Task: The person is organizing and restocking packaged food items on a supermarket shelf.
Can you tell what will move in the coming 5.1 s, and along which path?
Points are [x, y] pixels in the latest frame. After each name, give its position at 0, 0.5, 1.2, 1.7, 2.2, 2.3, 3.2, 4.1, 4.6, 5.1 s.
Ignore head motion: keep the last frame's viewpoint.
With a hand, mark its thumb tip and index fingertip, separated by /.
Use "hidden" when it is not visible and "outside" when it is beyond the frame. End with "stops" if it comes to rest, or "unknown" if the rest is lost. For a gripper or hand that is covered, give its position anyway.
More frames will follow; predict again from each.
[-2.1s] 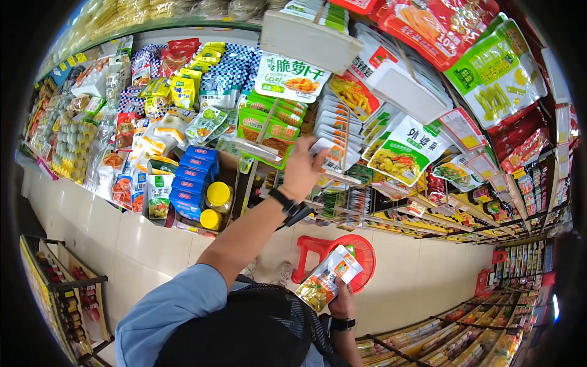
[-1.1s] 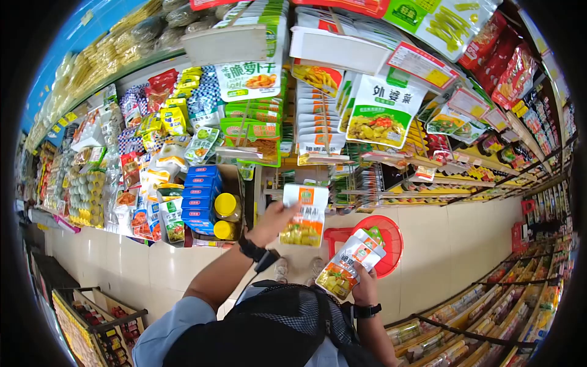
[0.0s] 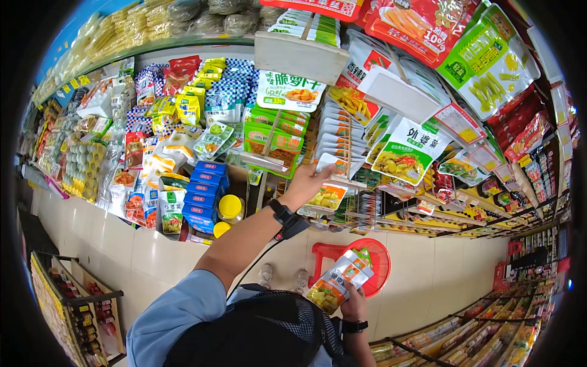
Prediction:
white and orange pickle pouch: [330, 183] [340, 168] [340, 168] [340, 168] [340, 168] [340, 168] hidden hidden hidden hidden
white and orange pickle pouch: [339, 283] [337, 284] [319, 204] [335, 257] [318, 204] [326, 201] [333, 180] [334, 184] hidden hidden
white and orange pickle pouch: hidden hidden hidden hidden [340, 278] [342, 286] [339, 284] [316, 228] [332, 200] [335, 197]
left hand: [332, 169]/[326, 176] [314, 246]/[311, 230] [322, 190]/[326, 185] [343, 236]/[344, 235] [319, 188]/[321, 189] [328, 186]/[330, 186] [335, 164]/[322, 170] [318, 209]/[320, 212] [332, 179]/[334, 177] [332, 183]/[336, 171]
right hand: [348, 282]/[348, 276] [347, 284]/[347, 278] [352, 278]/[341, 274] [341, 254]/[344, 246] [351, 272]/[352, 267] [352, 278]/[353, 275] [349, 277]/[349, 273] [351, 264]/[341, 265] [352, 281]/[344, 282] [349, 277]/[342, 277]

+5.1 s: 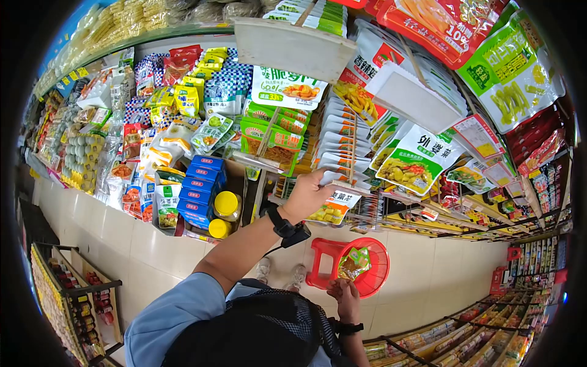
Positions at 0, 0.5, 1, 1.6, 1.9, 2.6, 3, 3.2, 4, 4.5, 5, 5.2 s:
white and orange pickle pouch: [335, 200] [336, 195] [332, 188] stops
green pickled bean pouch: [353, 263] [353, 263] [353, 263] [353, 263] [353, 263] [355, 264] [355, 263] [356, 263] [367, 272] [369, 274] [372, 272] [367, 273]
left hand: [333, 186]/[338, 174] [329, 182]/[333, 171] [323, 206]/[312, 182] [345, 194]/[336, 172] [319, 248]/[326, 229] [273, 302]/[268, 293] [270, 302]/[264, 293] [266, 300]/[260, 293] [281, 295]/[275, 289] [323, 279]/[320, 275] [364, 267]/[362, 265] [361, 264]/[357, 267]
right hand: [346, 281]/[338, 281] [347, 282]/[339, 282] [348, 285]/[342, 284] [355, 297]/[349, 297] [353, 291]/[351, 294] [354, 263]/[359, 273] [355, 264]/[357, 272] [356, 263]/[357, 272] [365, 274]/[362, 275] [367, 276]/[366, 275] [381, 276]/[377, 273] [378, 277]/[374, 274]

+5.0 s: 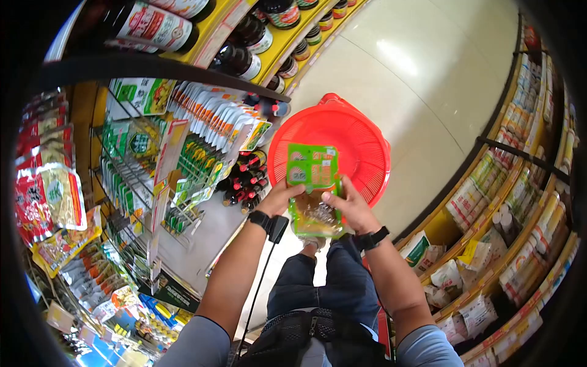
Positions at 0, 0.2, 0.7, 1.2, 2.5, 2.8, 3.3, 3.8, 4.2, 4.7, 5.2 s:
green pickled bean pouch: [315, 191] [305, 207] [291, 217] [277, 239] [264, 256] [257, 273] [217, 333] outside outside outside [191, 366]
round teal and white label: hidden [332, 198] [308, 208] [340, 167] [330, 159] [326, 163] [326, 169] [271, 260] [213, 350] [213, 350] hidden
left hand: [302, 186]/[307, 174] [288, 196]/[302, 188] [263, 211]/[284, 202] [252, 233]/[269, 227] [247, 257]/[260, 239] [243, 275]/[247, 253] [203, 340]/[208, 319] outside/[173, 361] outside/[169, 363] [170, 365]/[168, 355] [159, 352]/[159, 343]
right hand: [324, 194]/[327, 176] [323, 199]/[319, 189] [307, 209]/[300, 203] [345, 168]/[348, 161] [319, 190]/[326, 162] [310, 196]/[323, 167] [317, 185]/[326, 158] [199, 365]/[193, 348] outside/[188, 353] outside/[181, 360] outside/[192, 349]

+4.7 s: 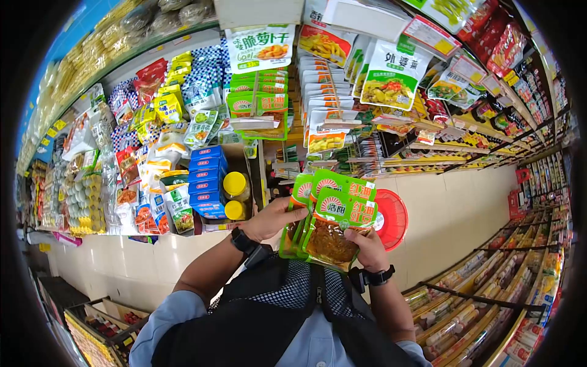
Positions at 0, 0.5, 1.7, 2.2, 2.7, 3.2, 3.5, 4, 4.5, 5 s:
green pickled bean pouch: [295, 220] [315, 207] [257, 148] [267, 166] [262, 153] [257, 146] [256, 129] [258, 116] stops
green pickled bean pouch: [337, 230] [368, 220] [354, 222] [352, 217] [352, 218] [343, 214] [345, 211] [339, 212] [307, 215] [330, 210]
left hand: [307, 212]/[316, 204] [307, 193]/[311, 190] [242, 137]/[249, 137] [250, 151]/[256, 158] [246, 139]/[253, 141] [243, 136]/[248, 139] [244, 115]/[244, 127] [272, 187]/[267, 175] [279, 196]/[288, 195] [266, 175]/[273, 179]
right hand: [346, 233]/[347, 215] [384, 228]/[374, 211] [366, 233]/[356, 216] [365, 225]/[354, 211] [364, 226]/[354, 212] [356, 222]/[347, 210] [357, 219]/[349, 206] [349, 220]/[346, 200] [314, 213]/[312, 197] [341, 215]/[344, 204]

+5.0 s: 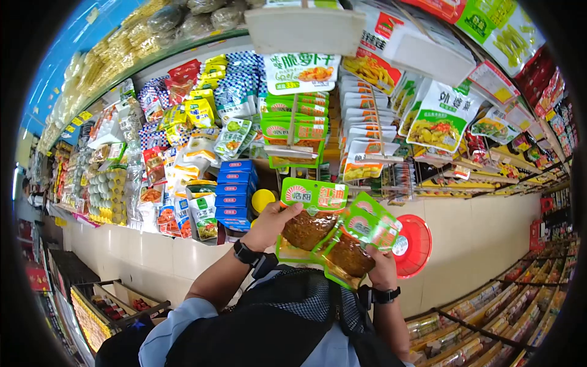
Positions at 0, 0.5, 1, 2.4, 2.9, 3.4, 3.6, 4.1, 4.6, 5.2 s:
green pickled bean pouch: [309, 223] [297, 180] [295, 173] [294, 144] [294, 144] hidden hidden hidden hidden hidden
green pickled bean pouch: hidden hidden hidden hidden [312, 222] [294, 173] [293, 175] [291, 162] [294, 147] [294, 147]
green pickled bean pouch: [358, 241] [364, 249] [359, 243] [342, 243] [350, 251] [354, 252] [354, 250] [349, 245] [349, 245] [299, 203]
left hand: [298, 204]/[305, 207] [284, 178]/[288, 178] [281, 163]/[286, 165] [328, 223]/[340, 233] [305, 206]/[313, 208] [274, 155]/[283, 157] [273, 154]/[282, 158] [276, 142]/[282, 152] [305, 216]/[306, 205] [292, 185]/[298, 187]
right hand: [368, 249]/[372, 237] [376, 251]/[375, 235] [369, 243]/[370, 229] [352, 245]/[354, 230] [359, 250]/[361, 241] [364, 252]/[365, 243] [365, 249]/[366, 239] [360, 242]/[359, 234] [359, 242]/[358, 232] [368, 244]/[361, 242]

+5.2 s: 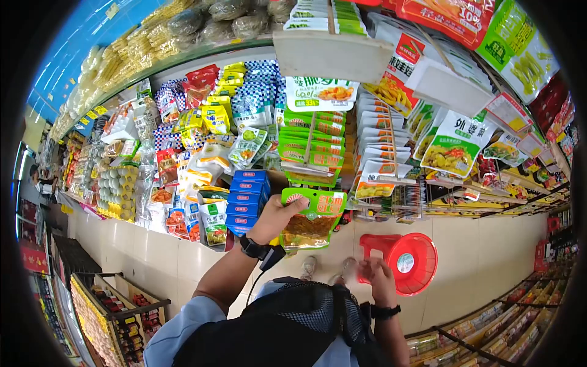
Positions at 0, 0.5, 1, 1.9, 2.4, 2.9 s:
green pickled bean pouch: [310, 218] [307, 184] [310, 179] [312, 163] stops
left hand: [305, 201]/[310, 203] [298, 170]/[303, 166] [299, 172]/[305, 166] [300, 146]/[294, 143] [336, 172]/[313, 143] [327, 245]/[323, 225]
right hand: [375, 262]/[368, 260] [380, 266]/[372, 266] [374, 258]/[367, 260] [373, 258]/[366, 260] [378, 271]/[370, 271] [368, 322]/[369, 323]

